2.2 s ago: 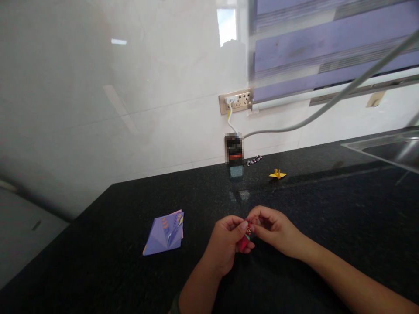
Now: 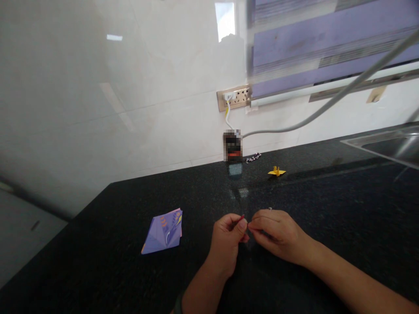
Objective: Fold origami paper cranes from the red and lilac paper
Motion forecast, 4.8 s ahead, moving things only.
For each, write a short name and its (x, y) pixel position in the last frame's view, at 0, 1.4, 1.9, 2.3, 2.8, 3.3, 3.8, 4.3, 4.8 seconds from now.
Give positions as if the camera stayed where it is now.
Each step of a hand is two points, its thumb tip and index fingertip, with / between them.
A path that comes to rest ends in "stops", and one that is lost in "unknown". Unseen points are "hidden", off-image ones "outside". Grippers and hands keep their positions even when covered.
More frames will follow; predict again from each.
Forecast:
red patterned origami crane: (245, 229) (243, 225) (246, 226) (254, 230) (253, 232) (253, 229) (252, 226) stops
left hand: (246, 220)/(247, 226) (243, 217)/(242, 210) (247, 224)/(233, 199) (248, 220)/(253, 242) (248, 225)/(256, 245) (247, 224)/(257, 243) (245, 222)/(256, 237) (244, 221)/(256, 237) (244, 220)/(259, 234)
right hand: (254, 231)/(251, 235) (257, 204)/(250, 212) (246, 222)/(248, 230) (252, 226)/(256, 230) (258, 227)/(261, 242) (257, 224)/(256, 238) (256, 223)/(256, 234) (257, 221)/(255, 230) (258, 222)/(256, 230)

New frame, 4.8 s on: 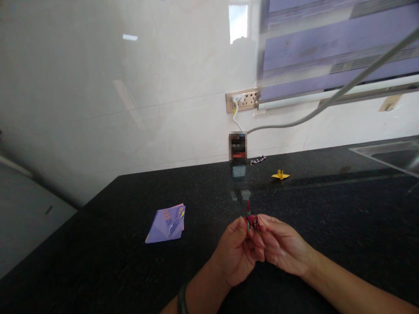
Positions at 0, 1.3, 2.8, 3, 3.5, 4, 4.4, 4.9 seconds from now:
red patterned origami crane: (253, 222) (255, 211) (256, 208) (268, 191) (251, 219) (251, 212) (252, 218) (250, 218)
left hand: (245, 217)/(258, 231) (220, 206)/(242, 228) (230, 208)/(230, 218) (215, 199)/(225, 216) (245, 217)/(247, 229) (236, 209)/(243, 217) (227, 204)/(248, 227) (242, 214)/(252, 225)
right hand: (258, 220)/(256, 227) (264, 212)/(269, 224) (271, 202)/(281, 219) (276, 200)/(285, 211) (260, 211)/(259, 227) (262, 210)/(263, 218) (261, 212)/(269, 226) (260, 213)/(262, 223)

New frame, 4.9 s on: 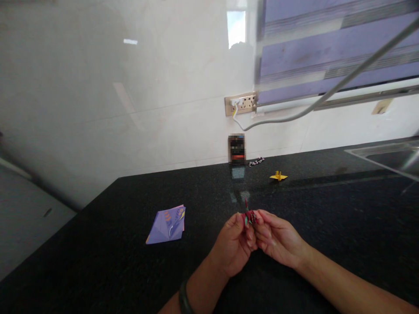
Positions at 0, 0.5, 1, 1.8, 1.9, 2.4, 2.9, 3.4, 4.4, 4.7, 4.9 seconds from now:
red patterned origami crane: (249, 217) (250, 218) (251, 214) (233, 207) (240, 211) (246, 214) (245, 214) (246, 213) (240, 216) (239, 224) (245, 234)
left hand: (241, 214)/(251, 224) (243, 215)/(253, 224) (237, 211)/(244, 223) (233, 208)/(234, 219) (234, 208)/(237, 222) (236, 208)/(241, 223) (236, 209)/(240, 220) (235, 209)/(243, 218) (233, 211)/(237, 216) (233, 217)/(237, 223) (239, 225)/(239, 232)
right hand: (259, 213)/(260, 222) (258, 212)/(263, 223) (261, 211)/(265, 220) (267, 203)/(269, 212) (270, 200)/(264, 213) (256, 212)/(257, 220) (257, 210)/(255, 218) (257, 210)/(255, 217) (254, 213)/(255, 226) (258, 211)/(259, 218) (253, 224)/(249, 216)

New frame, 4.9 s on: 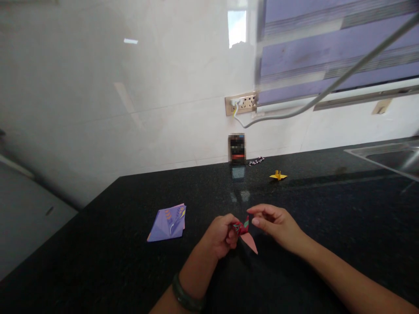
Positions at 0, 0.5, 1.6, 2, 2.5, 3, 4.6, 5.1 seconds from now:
red patterned origami crane: (244, 230) (247, 226) (286, 185) stops
lilac patterned origami sheet: (168, 222) (168, 222) (168, 222) (168, 222) (168, 222) (168, 222) hidden (206, 203)
left hand: (238, 223)/(238, 229) (228, 211)/(228, 218) (225, 208)/(226, 214) (225, 207)/(225, 214) (225, 206)/(226, 214) (221, 203)/(221, 211) unknown
right hand: (252, 221)/(248, 213) (254, 218)/(254, 221) (292, 181)/(293, 179) (291, 183)/(292, 180) (285, 178)/(289, 183) (238, 238)/(245, 243) (238, 250)/(247, 261) (246, 216)/(243, 220)

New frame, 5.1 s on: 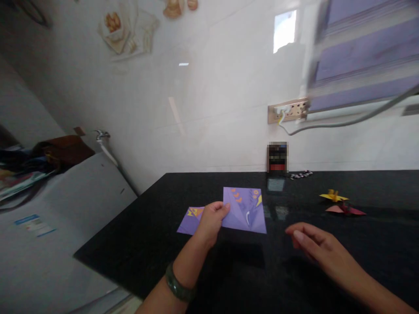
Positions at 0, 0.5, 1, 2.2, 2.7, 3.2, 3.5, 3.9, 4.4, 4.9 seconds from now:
lilac patterned origami sheet: (244, 209) (290, 236) (275, 230) (285, 226) (284, 227) (286, 229) stops
left hand: (230, 204)/(234, 209) (272, 212)/(276, 203) (258, 207)/(269, 208) (279, 224)/(278, 219) (278, 222)/(278, 221) (278, 223)/(277, 221) (279, 223)/(278, 222) (278, 222)/(278, 223) (279, 223)/(278, 224) (279, 224)/(277, 218)
right hand: (291, 233)/(286, 237) (303, 226)/(301, 234) (310, 243)/(294, 226) (301, 227)/(303, 235) (303, 222)/(300, 224) (304, 223)/(304, 232) (304, 223)/(306, 234) (303, 223)/(303, 233) (305, 222)/(304, 233) (304, 222)/(307, 235)

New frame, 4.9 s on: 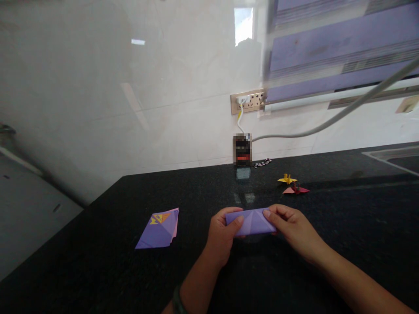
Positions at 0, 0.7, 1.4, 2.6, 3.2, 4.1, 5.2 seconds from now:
lilac patterned origami sheet: (250, 222) (252, 226) (254, 230) (260, 231) (252, 224) (252, 221) (257, 232)
left hand: (243, 218)/(242, 211) (243, 218)/(248, 218) (247, 224)/(251, 225) (251, 225)/(254, 232) (244, 219)/(247, 223) (243, 217)/(245, 220) (250, 229)/(256, 230)
right hand: (265, 212)/(268, 223) (263, 217)/(265, 226) (263, 219)/(262, 226) (259, 223)/(257, 213) (259, 221)/(266, 229) (261, 218)/(263, 227) (265, 230)/(257, 230)

